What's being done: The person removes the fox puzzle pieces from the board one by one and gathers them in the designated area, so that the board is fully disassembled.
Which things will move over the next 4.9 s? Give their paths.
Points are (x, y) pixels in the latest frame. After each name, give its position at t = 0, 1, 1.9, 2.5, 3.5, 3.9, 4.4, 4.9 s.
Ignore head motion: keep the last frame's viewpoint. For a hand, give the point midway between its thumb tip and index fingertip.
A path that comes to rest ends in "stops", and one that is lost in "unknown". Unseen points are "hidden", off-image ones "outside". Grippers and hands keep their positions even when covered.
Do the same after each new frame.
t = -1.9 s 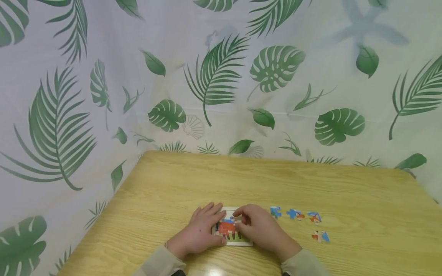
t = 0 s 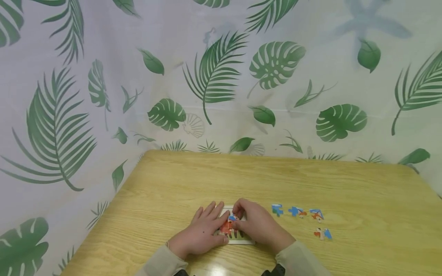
red and blue jigsaw piece: (233, 223) (274, 225) (301, 231) (301, 231) hidden hidden (300, 231) (300, 231)
right hand: (238, 211) (276, 208) (299, 216) (297, 213) (270, 210) (256, 212) (238, 214) (231, 217)

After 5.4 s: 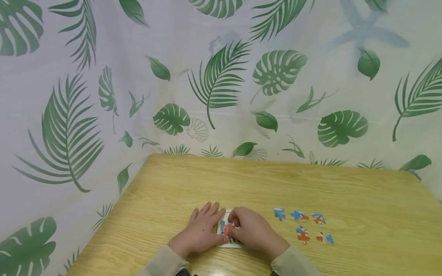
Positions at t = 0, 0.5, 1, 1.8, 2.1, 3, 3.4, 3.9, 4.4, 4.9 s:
red jigsaw piece with dark green edge: (227, 228) (227, 228) (235, 225) (253, 225) (262, 226) (283, 229) stops
right hand: (234, 219) (236, 217) (243, 215) (261, 214) (269, 214) (286, 217) (284, 216) (285, 218) (283, 216) (275, 216)

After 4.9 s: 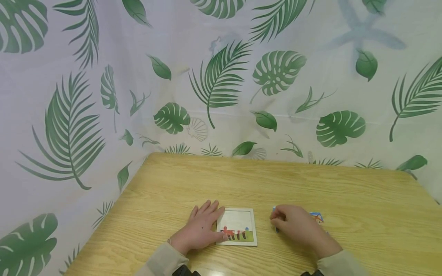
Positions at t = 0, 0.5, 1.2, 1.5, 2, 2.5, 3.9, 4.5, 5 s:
light green corner jigsaw piece: (247, 236) (247, 236) (244, 237) (242, 238) (242, 238) (242, 237) (245, 241) (262, 241) (293, 244)
right hand: (274, 214) (260, 218) (247, 226) (246, 228) (246, 228) (246, 226) (249, 226) (264, 225) (291, 226)

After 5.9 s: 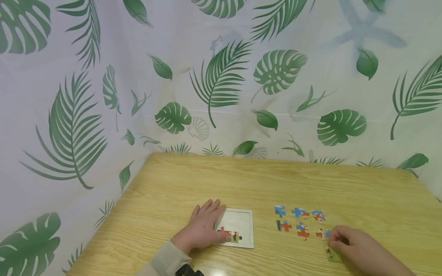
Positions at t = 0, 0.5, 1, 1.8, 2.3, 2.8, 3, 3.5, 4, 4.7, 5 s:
right hand: (327, 234) (325, 235) (325, 233) (320, 231) (307, 225) (286, 222) (277, 223) (259, 225) (244, 228) stops

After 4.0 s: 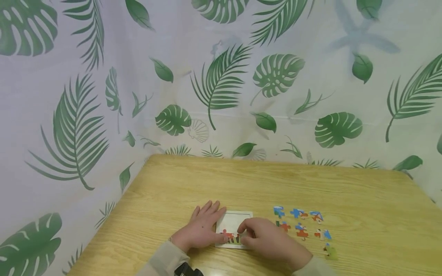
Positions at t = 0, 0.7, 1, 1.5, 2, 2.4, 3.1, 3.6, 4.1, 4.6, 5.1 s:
green jigsaw piece with fox legs: (235, 238) (235, 239) (234, 239) (235, 238) (241, 237) (258, 241) (291, 246) (306, 250) stops
right hand: (244, 228) (242, 230) (242, 231) (243, 228) (249, 224) (264, 227) (295, 232) (307, 236) stops

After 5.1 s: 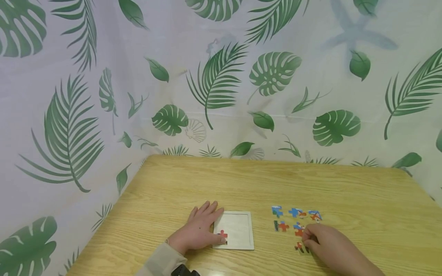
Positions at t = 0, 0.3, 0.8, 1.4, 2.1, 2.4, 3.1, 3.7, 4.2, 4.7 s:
green corner jigsaw piece with red tab: (222, 237) (222, 237) (222, 237) (222, 237) (222, 237) (223, 238) (223, 237) (223, 237) (225, 237) (238, 235)
right hand: (305, 234) (305, 233) (298, 231) (276, 226) (239, 227) (229, 228) (228, 228) (230, 227) (231, 224) (243, 216)

